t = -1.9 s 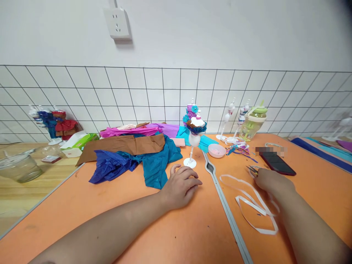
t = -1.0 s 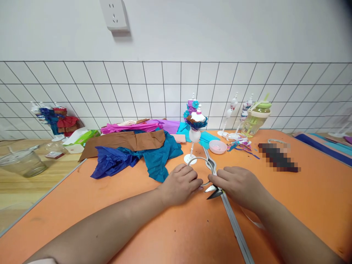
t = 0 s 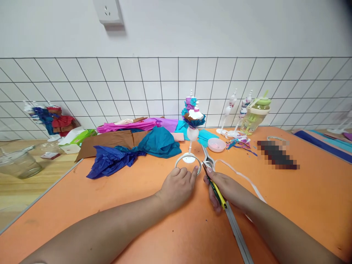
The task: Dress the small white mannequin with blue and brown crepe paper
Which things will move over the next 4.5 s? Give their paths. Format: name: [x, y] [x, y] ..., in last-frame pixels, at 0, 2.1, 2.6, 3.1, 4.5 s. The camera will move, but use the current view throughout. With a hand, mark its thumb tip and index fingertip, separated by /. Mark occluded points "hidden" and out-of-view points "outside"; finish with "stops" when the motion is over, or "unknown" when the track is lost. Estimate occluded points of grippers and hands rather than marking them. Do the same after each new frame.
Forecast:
thin white tape roll: [188, 165] [201, 170] [196, 168] [196, 167] [193, 171]
yellow and black thread snips: [215, 189] [247, 142] [245, 149] [225, 184] [213, 181]
long white tape strip: [245, 179] [256, 161] [254, 157] stops
left hand: [188, 178]/[197, 167] [197, 184]/[212, 175] [196, 182]/[204, 180] [198, 183]/[204, 180] [199, 185]/[205, 174]
right hand: [206, 167]/[206, 184] [237, 145]/[252, 137] [232, 148]/[227, 144] [212, 178]/[211, 179] [210, 181]/[203, 171]

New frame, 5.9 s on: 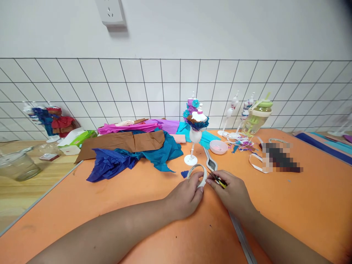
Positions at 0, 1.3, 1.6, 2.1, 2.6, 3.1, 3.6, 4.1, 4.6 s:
thin white tape roll: [197, 177] [200, 179] [200, 177] [201, 177] [201, 176] [202, 177] [213, 204] stops
yellow and black thread snips: [218, 180] [209, 178] [207, 180] [206, 180] [208, 179] [211, 176] [214, 175] [206, 194] [206, 189]
left hand: [201, 189]/[207, 180] [202, 184]/[205, 171] [202, 185]/[204, 168] [202, 184]/[203, 166] [203, 184]/[203, 165] [203, 185]/[203, 166] [218, 232]/[221, 231] [209, 189]/[205, 182] [201, 180]/[199, 182]
right hand: [208, 179]/[208, 180] [209, 177]/[214, 190] [206, 181]/[211, 191] [207, 180]/[207, 194] [207, 178]/[209, 192] [211, 175]/[216, 185] [218, 171]/[217, 181] [207, 186]/[214, 193] [209, 183]/[216, 191]

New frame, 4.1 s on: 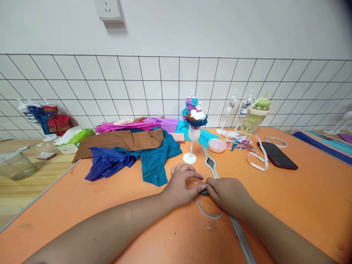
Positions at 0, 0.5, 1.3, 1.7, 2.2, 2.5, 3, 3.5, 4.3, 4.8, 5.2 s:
yellow and black thread snips: [205, 191] [205, 186] [231, 183] [252, 192] stops
small blue crepe paper piece: [183, 171] [183, 171] [183, 171] [183, 171] [183, 171] [183, 171] [183, 171] [195, 178] [198, 185] [199, 180] [198, 182]
left hand: [207, 186]/[204, 180] [199, 178]/[198, 180] [197, 172]/[200, 171] [195, 169]/[199, 168] [202, 174]/[203, 178] [198, 170]/[199, 174] [178, 171]/[194, 168] [192, 178]/[192, 180] [196, 183]/[196, 184] [199, 186]/[199, 185] [198, 184]/[197, 183]
right hand: [206, 184]/[212, 190] [207, 181]/[214, 189] [231, 175]/[229, 170] [204, 170]/[201, 169] [205, 177]/[203, 178] [205, 174]/[204, 177] [208, 175]/[212, 150] [203, 183]/[204, 155] [201, 184]/[199, 162] [205, 176]/[203, 158] [201, 183]/[199, 164]

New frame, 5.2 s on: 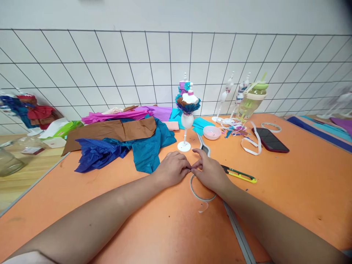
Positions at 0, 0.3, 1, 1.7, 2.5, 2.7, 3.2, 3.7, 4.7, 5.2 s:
small blue crepe paper piece: [191, 169] [191, 170] [190, 168] [191, 166] [189, 171] [189, 169] [193, 164] [192, 163] [192, 166] [189, 160]
left hand: [191, 171]/[190, 170] [191, 170]/[190, 170] [189, 168]/[188, 168] [193, 166]/[190, 166] [190, 169]/[193, 169] [191, 164]/[194, 166] [193, 165]/[194, 166] [191, 161]/[191, 165] [191, 166]/[192, 166] [188, 160]/[187, 161]
right hand: [195, 169]/[192, 152] [196, 167]/[193, 153] [194, 167]/[193, 150] [194, 166]/[195, 151] [194, 169]/[194, 152] [195, 168]/[194, 150] [198, 163]/[200, 146] [198, 163]/[200, 147] [197, 166]/[197, 152] [191, 162]/[193, 165]

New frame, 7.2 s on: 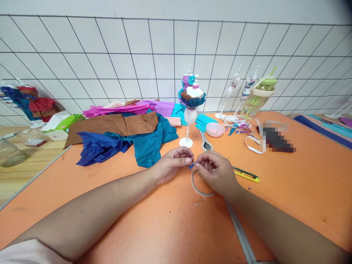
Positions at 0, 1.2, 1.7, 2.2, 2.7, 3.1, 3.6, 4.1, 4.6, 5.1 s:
small blue crepe paper piece: [192, 166] [197, 163] [195, 167] [197, 160] [194, 163] [195, 160] [195, 169] [199, 152] [194, 157] [197, 165]
left hand: [192, 161]/[189, 155] [196, 162]/[195, 165] [199, 163]/[196, 169] [199, 162]/[196, 162] [197, 161]/[194, 162] [194, 157]/[195, 159] [196, 166]/[198, 166] [192, 155]/[196, 156] [196, 159]/[197, 161] [198, 165]/[199, 167]
right hand: [197, 165]/[197, 165] [198, 163]/[199, 165] [197, 164]/[197, 161] [200, 161]/[199, 160] [202, 159]/[198, 157] [196, 163]/[191, 156] [198, 162]/[192, 159] [203, 157]/[202, 157] [198, 162]/[199, 155] [197, 163]/[195, 159]

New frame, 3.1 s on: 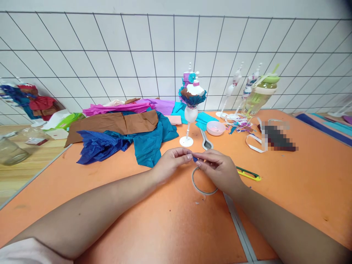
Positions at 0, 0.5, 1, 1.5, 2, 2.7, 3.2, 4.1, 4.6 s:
small blue crepe paper piece: [195, 158] [195, 167] [199, 151] [194, 156] [197, 164] [197, 159] [196, 155] [196, 154] [197, 158]
left hand: [194, 156]/[196, 158] [196, 165]/[198, 165] [192, 154]/[196, 155] [196, 158]/[197, 159] [199, 164]/[200, 166] [196, 160]/[197, 162] [198, 158]/[198, 154] [196, 159]/[195, 159] [197, 163]/[197, 154]
right hand: [196, 162]/[191, 155] [198, 161]/[192, 158] [203, 156]/[203, 155] [198, 161]/[199, 153] [198, 162]/[196, 157] [199, 160]/[197, 151] [198, 156]/[199, 157] [198, 157]/[198, 149] [196, 158]/[197, 158]

